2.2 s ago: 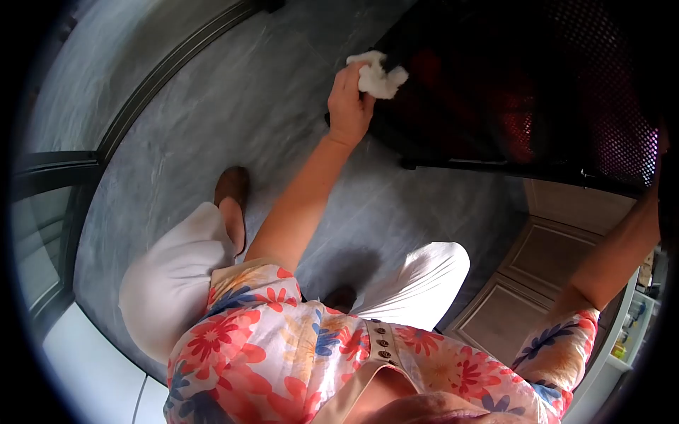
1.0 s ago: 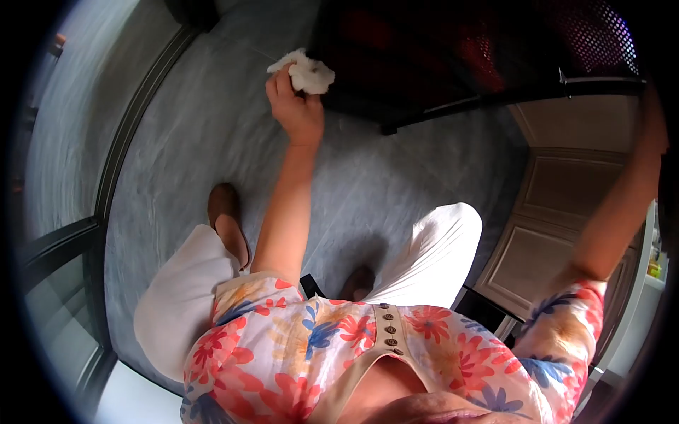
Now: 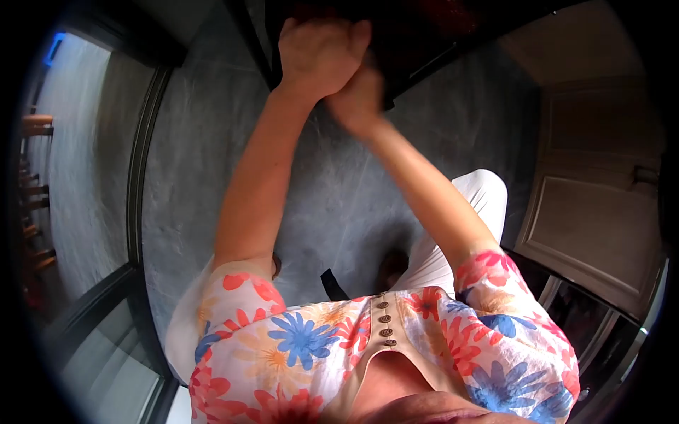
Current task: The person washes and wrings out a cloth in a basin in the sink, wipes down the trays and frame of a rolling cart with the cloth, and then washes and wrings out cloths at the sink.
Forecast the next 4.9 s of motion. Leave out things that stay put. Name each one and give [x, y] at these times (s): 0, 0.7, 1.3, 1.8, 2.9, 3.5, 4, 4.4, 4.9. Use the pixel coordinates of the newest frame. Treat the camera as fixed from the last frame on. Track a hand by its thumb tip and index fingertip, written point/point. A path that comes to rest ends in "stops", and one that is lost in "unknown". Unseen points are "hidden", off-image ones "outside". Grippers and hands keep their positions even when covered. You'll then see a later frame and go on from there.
white fluffy cloth: [344, 54] [358, 42] [352, 52] [374, 70] [405, 75] [337, 112] [298, 70] [284, 34] [301, 47]
black rolling cart with mesh baskets: [371, 30] [377, 29] [371, 33] [377, 33] [335, 42] [308, 36] [343, 31] [335, 24] outside
left hand: [366, 27]/[343, 37] [350, 16]/[326, 37] [350, 11]/[326, 34] [362, 23]/[337, 34] [298, 6]/[281, 19] [338, 113]/[334, 85] [296, 54]/[294, 29] [277, 13]/[270, 1] [265, 30]/[261, 9]
right hand: [332, 61]/[340, 55] [348, 37]/[371, 24] [356, 63]/[379, 49] [397, 66]/[397, 67] [414, 64]/[417, 58] [346, 118]/[341, 108] [382, 46]/[376, 31] [360, 44]/[356, 31] [344, 39]/[345, 31]

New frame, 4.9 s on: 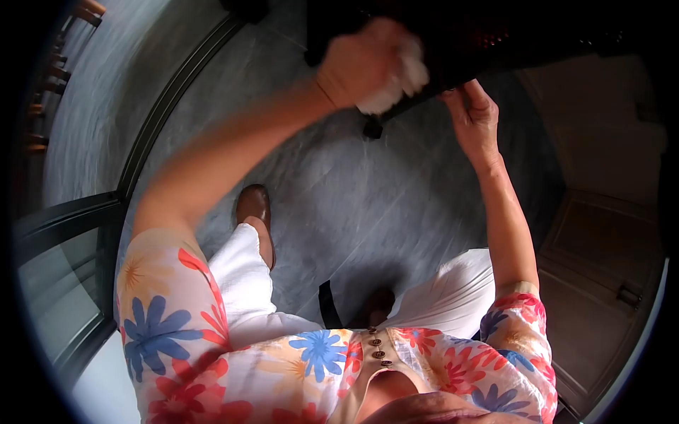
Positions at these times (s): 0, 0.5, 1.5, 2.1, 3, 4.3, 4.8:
white fluffy cloth: [403, 76] [372, 49] [341, 17] [357, 133] [441, 66] [446, 78] [448, 77]
black rolling cart with mesh baskets: [456, 37] [455, 32] [420, 17] [434, 30] [434, 30] [434, 30] outside
left hand: [378, 43]/[385, 23] [366, 5]/outside outside [359, 126]/[356, 118] [397, 88]/[417, 67] [502, 20]/[534, 14] [493, 4]/[513, 5]
right hand: [440, 87]/[444, 81] [436, 92]/[439, 88] [388, 63]/[389, 51] [393, 123]/[403, 107] [455, 60]/[460, 59] [462, 71]/[456, 68] [460, 77]/[456, 68]

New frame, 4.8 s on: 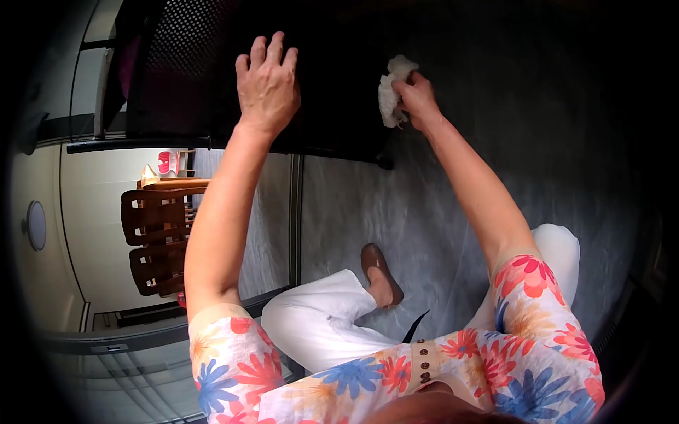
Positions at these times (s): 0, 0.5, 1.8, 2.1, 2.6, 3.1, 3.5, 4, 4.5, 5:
white fluffy cloth: [393, 91] [410, 102] [337, 150] [410, 97] [372, 102] [378, 140] [336, 185] [305, 203] [316, 137] [295, 183]
black rolling cart with mesh baskets: [244, 74] [262, 80] [257, 103] [265, 114] [252, 130] [248, 128] [229, 144] [228, 159] [232, 154] [229, 151]
left hand: [287, 70]/[292, 45] [348, 70]/[342, 53] [306, 144]/[307, 118] [302, 152]/[303, 126] [299, 155]/[298, 129] [273, 184]/[272, 165] [262, 205]/[254, 185] [265, 204]/[253, 184] stops
right hand: [394, 83]/[395, 74] [413, 79]/[422, 73] [343, 154]/[343, 146] [406, 94]/[408, 91] [376, 91]/[377, 89] [375, 124]/[377, 121] [334, 178]/[335, 174] [305, 201]/[304, 194] [298, 112]/[301, 109] [297, 197]/[292, 192]

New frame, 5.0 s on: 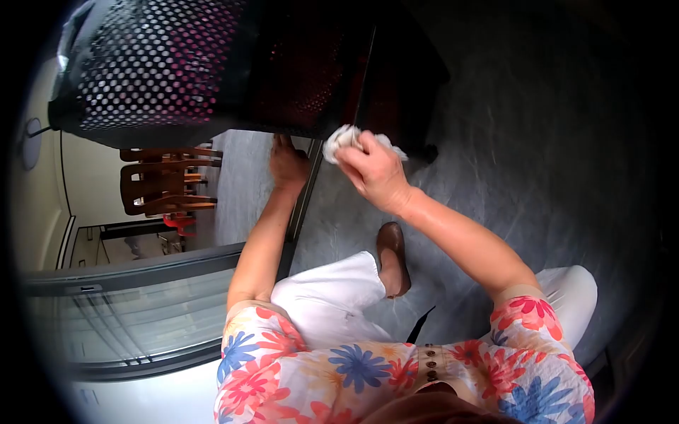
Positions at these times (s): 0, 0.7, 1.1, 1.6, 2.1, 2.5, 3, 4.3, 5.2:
white fluffy cloth: [350, 143] [391, 114] [225, 96] [139, 165] [235, 58] [274, 7] [224, 33] [257, 188] [430, 181]
black rolling cart with mesh baskets: [260, 74] [193, 97] [186, 107] [193, 104] [175, 84] [177, 88] [181, 92] [227, 67] hidden
left hand: [295, 153]/[282, 126] [188, 201]/[185, 185] [77, 85]/[93, 93] [67, 82]/[83, 110] [76, 90]/[94, 121] [80, 89]/[100, 108] [81, 89]/[101, 109] [95, 85]/[102, 78] [121, 213]/[97, 185]
right hand: [347, 162]/[343, 154] [391, 109]/[390, 95] [204, 69]/[216, 57] [141, 168]/[145, 165] [202, 10]/[215, 2] outside outside [219, 117]/[235, 117] [437, 134]/[419, 145]

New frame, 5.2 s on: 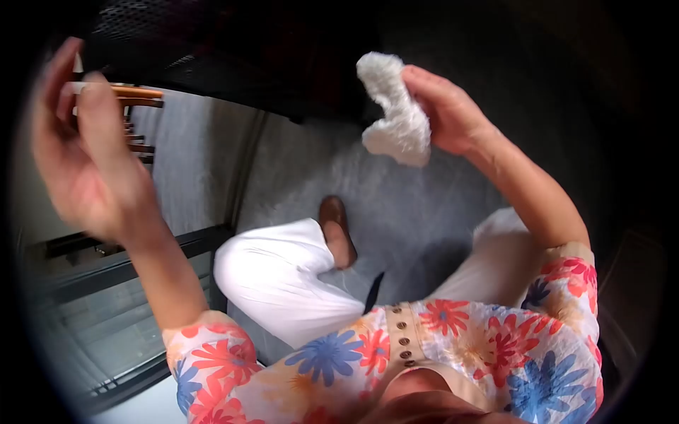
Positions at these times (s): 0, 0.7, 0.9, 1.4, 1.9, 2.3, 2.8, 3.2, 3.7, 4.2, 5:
white fluffy cloth: [396, 111] [448, 195] [406, 190] [429, 247] hidden hidden hidden hidden hidden hidden hidden
left hand: [131, 80]/[110, 51] [350, 210]/[360, 194] [357, 241]/[373, 208] [397, 255]/[393, 249] unknown
right hand: [402, 73]/[386, 83] [467, 193]/[454, 188] [424, 195]/[412, 191] [465, 248]/[456, 246] unknown

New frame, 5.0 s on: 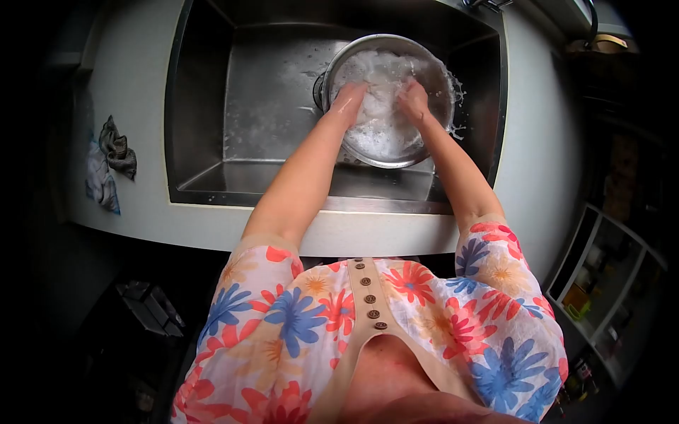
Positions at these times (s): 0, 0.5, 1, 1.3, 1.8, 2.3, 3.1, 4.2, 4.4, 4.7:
white fluffy cloth: [381, 98] [380, 92] [363, 91] [386, 88] [389, 116] [416, 95] [403, 93] [394, 96] [406, 101] [316, 105]
left hand: [366, 84]/[369, 87] [365, 72]/[369, 75] [372, 79]/[376, 83] [368, 68]/[359, 65] [384, 80]/[400, 90] [418, 81]/[428, 82] [417, 101]/[409, 108] [395, 101]/[381, 98] [410, 119]/[390, 118] [248, 95]/[248, 94]
right hand: [392, 88]/[396, 89] [395, 74]/[398, 82] [358, 90]/[363, 88] [404, 77]/[408, 86] [405, 130]/[394, 125] [429, 60]/[394, 63] [393, 49]/[384, 61] [390, 61]/[389, 70] [407, 87]/[401, 93] [339, 84]/[339, 75]

